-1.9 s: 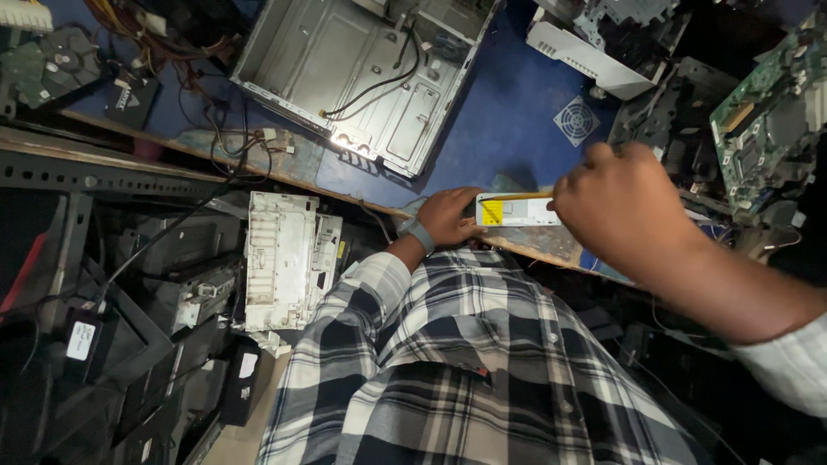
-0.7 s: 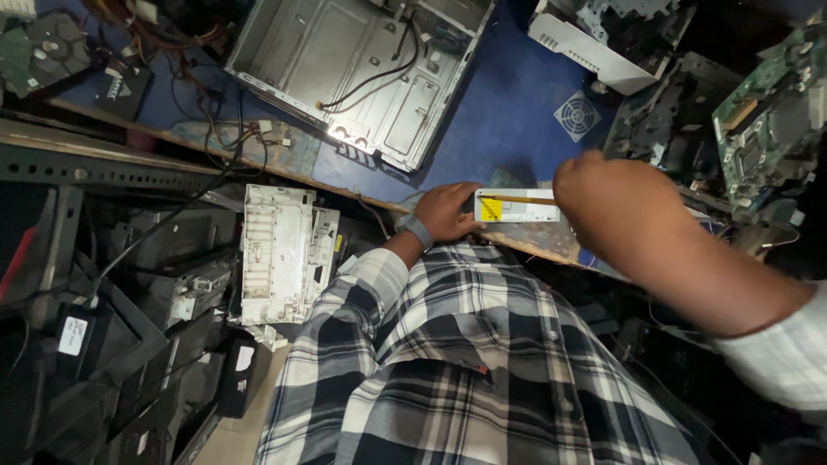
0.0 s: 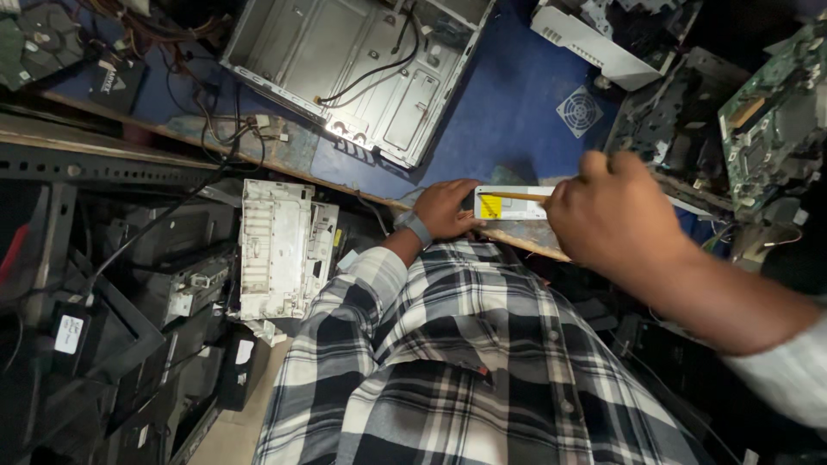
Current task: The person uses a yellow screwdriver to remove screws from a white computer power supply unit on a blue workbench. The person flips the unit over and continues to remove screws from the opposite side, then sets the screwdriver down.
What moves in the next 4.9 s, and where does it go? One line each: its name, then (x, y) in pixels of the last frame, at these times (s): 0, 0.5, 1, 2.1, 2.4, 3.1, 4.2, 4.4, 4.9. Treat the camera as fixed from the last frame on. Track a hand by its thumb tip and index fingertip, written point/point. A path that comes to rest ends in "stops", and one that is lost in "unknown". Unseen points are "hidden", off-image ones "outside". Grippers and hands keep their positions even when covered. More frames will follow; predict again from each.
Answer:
yellow screwdriver: (535, 198) (532, 198) (533, 200) (537, 207) (535, 205) (629, 253) (634, 267) (636, 262) (613, 215)
left hand: (484, 224)/(480, 182) (483, 223)/(481, 183) (480, 218)/(475, 195) (476, 209)/(473, 194) (471, 209)/(470, 193) (474, 210)/(475, 182) (461, 224)/(466, 193) stops
right hand: (582, 208)/(595, 205) (573, 211)/(583, 205) (578, 218)/(578, 209) (581, 228)/(586, 225) (577, 225)/(584, 226) (658, 286)/(678, 278) (660, 301)/(672, 287) (657, 298)/(672, 281) (653, 240)/(654, 245)

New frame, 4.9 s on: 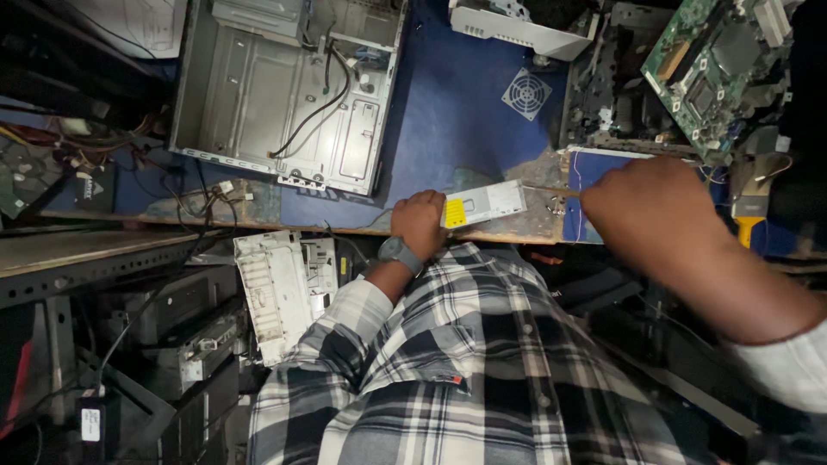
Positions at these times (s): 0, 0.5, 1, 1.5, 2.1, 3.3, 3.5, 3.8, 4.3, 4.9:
yellow screwdriver: (572, 194) (580, 193) (628, 200) (562, 219) (523, 229) (534, 222) (534, 223) (534, 224) (522, 239) (581, 261)
white power supply unit: (483, 204) (482, 207) (481, 206) (480, 203) (479, 202) (478, 191) (467, 187) (465, 186) (470, 189) (473, 186)
left hand: (442, 226)/(442, 204) (445, 226)/(444, 199) (446, 230)/(440, 193) (435, 206)/(432, 193) (436, 203)/(430, 178) (447, 178)/(442, 158) (437, 168)/(435, 159) (434, 165)/(432, 164) (483, 214)/(486, 203) (520, 201)/(524, 197)
right hand: (617, 210)/(620, 215) (614, 204)/(625, 205) (663, 225)/(693, 228) (589, 267)/(589, 262) (552, 267)/(551, 263) (555, 265)/(551, 265) (554, 267)/(551, 267) (555, 267)/(550, 265) (544, 277)/(553, 282) (579, 306)/(576, 307)

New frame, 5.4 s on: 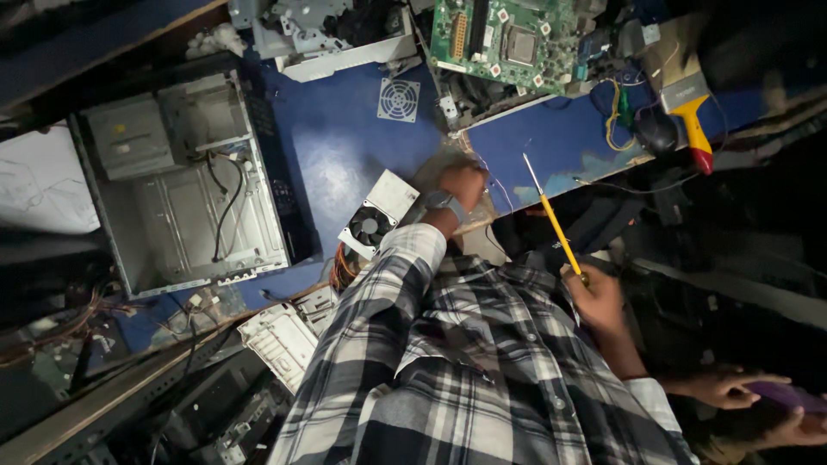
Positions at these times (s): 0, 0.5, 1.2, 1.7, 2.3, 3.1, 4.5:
yellow screwdriver: (554, 225) (550, 218) (496, 190) (482, 205) (476, 208) (484, 223) (515, 217)
left hand: (483, 176)/(485, 174) (485, 191)/(487, 180) (435, 217)/(439, 203) (377, 204)/(380, 196) (393, 198)/(399, 192) (402, 209)/(405, 198) (450, 188)/(449, 181)
right hand: (565, 271)/(564, 276) (560, 263)/(563, 273) (527, 222)/(531, 220) (522, 227)/(532, 227) (523, 227)/(531, 217) (546, 252)/(535, 237) (557, 242)/(565, 223)

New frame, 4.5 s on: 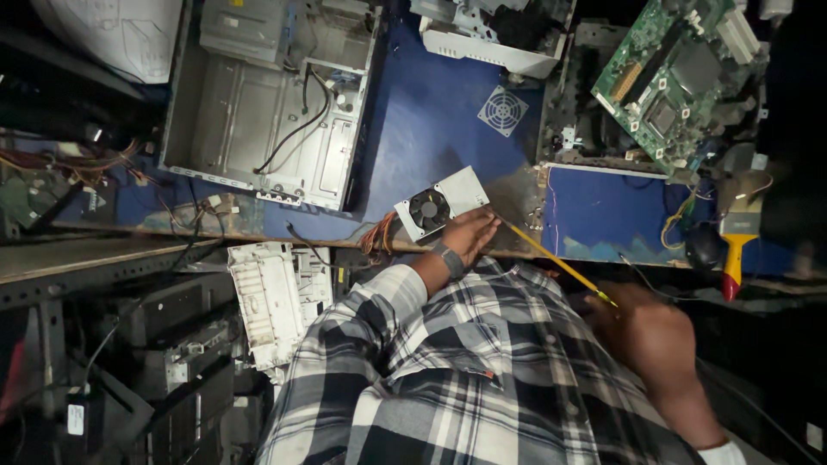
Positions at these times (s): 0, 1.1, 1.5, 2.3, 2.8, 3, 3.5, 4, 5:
yellow screwdriver: (560, 264) (556, 237) (543, 217) (523, 200) (502, 199) hidden hidden hidden hidden
left hand: (494, 211)/(496, 205) (499, 212)/(501, 203) (475, 218)/(470, 202) (454, 219)/(443, 177) (498, 210)/(503, 192) (491, 197)/(501, 195) (503, 194)/(506, 187) (503, 194)/(504, 184) (494, 199)/(496, 190)
right hand: (590, 303)/(604, 289) (598, 269)/(614, 269) (579, 237)/(589, 236) (563, 209)/(565, 205) (532, 209)/(534, 207) (508, 201)/(511, 178) (502, 174)/(549, 183) (513, 172)/(555, 181) (493, 180)/(543, 192)

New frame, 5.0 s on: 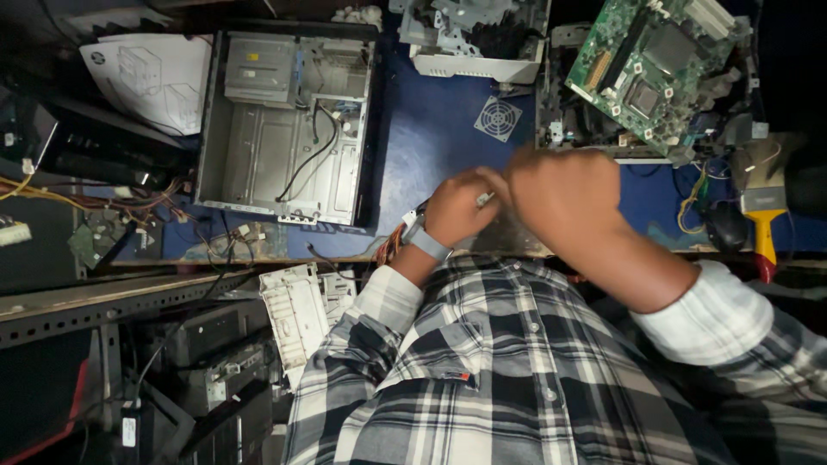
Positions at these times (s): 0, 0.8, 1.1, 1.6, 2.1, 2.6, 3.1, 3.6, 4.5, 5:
yellow screwdriver: hidden (504, 195) (542, 191) (531, 208) (539, 201) (543, 201) (547, 195) (546, 196) (565, 193) (558, 197)
white power supply unit: (437, 204) (451, 205) (458, 207) (466, 209) (467, 207) stops
left hand: (497, 200)/(498, 191) (457, 229)/(443, 182) (454, 245)/(436, 194) (459, 239)/(446, 194) (464, 238)/(449, 192) (457, 227)/(448, 191) (459, 226)/(448, 188) (458, 222)/(449, 190) (461, 223)/(451, 189) (464, 218)/(452, 189)
right hand: (487, 178)/(536, 183) (545, 201)/(547, 196) (580, 188)/(585, 190) (571, 229)/(573, 226) (586, 207)/(590, 205) (582, 209)/(586, 207) (571, 202)/(602, 196) (577, 201)/(600, 207) (590, 211)/(620, 187) (581, 210)/(616, 210)

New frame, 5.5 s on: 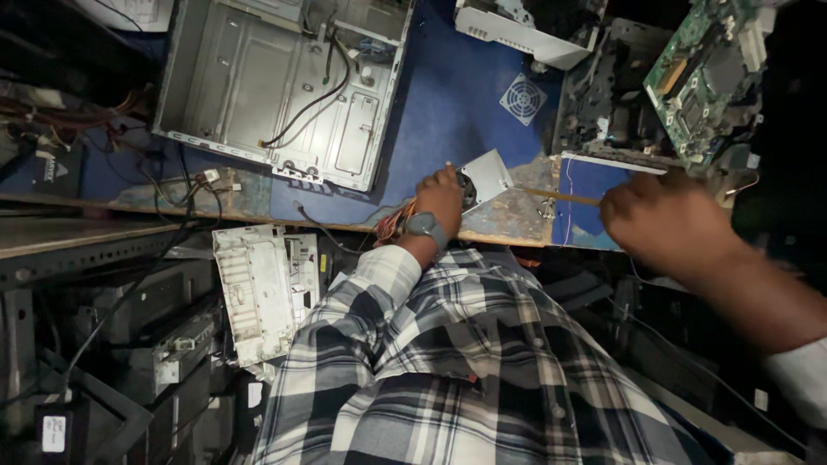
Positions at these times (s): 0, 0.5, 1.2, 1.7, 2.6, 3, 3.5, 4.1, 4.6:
yellow screwdriver: (581, 200) (587, 199) (581, 193) (581, 193) (579, 202) (581, 201) (578, 205) (496, 225) (392, 185)
white power supply unit: (470, 185) (469, 184) (472, 185) (472, 186) (466, 183) (467, 183) (463, 185) (459, 192) (450, 193)
left hand: (453, 190)/(446, 161) (451, 193)/(446, 162) (456, 190)/(447, 160) (454, 191)/(447, 162) (447, 208)/(442, 160) (452, 219)/(442, 165) (443, 224)/(430, 173) (435, 222)/(439, 172) (408, 194)/(415, 192)
right hand: (630, 217)/(631, 211) (616, 213)/(645, 217) (608, 204)/(633, 205) (607, 210)/(622, 206) (626, 223)/(621, 212) (600, 215)/(627, 220) (598, 223)/(623, 226) (514, 272)/(525, 280) (482, 179)/(491, 163)

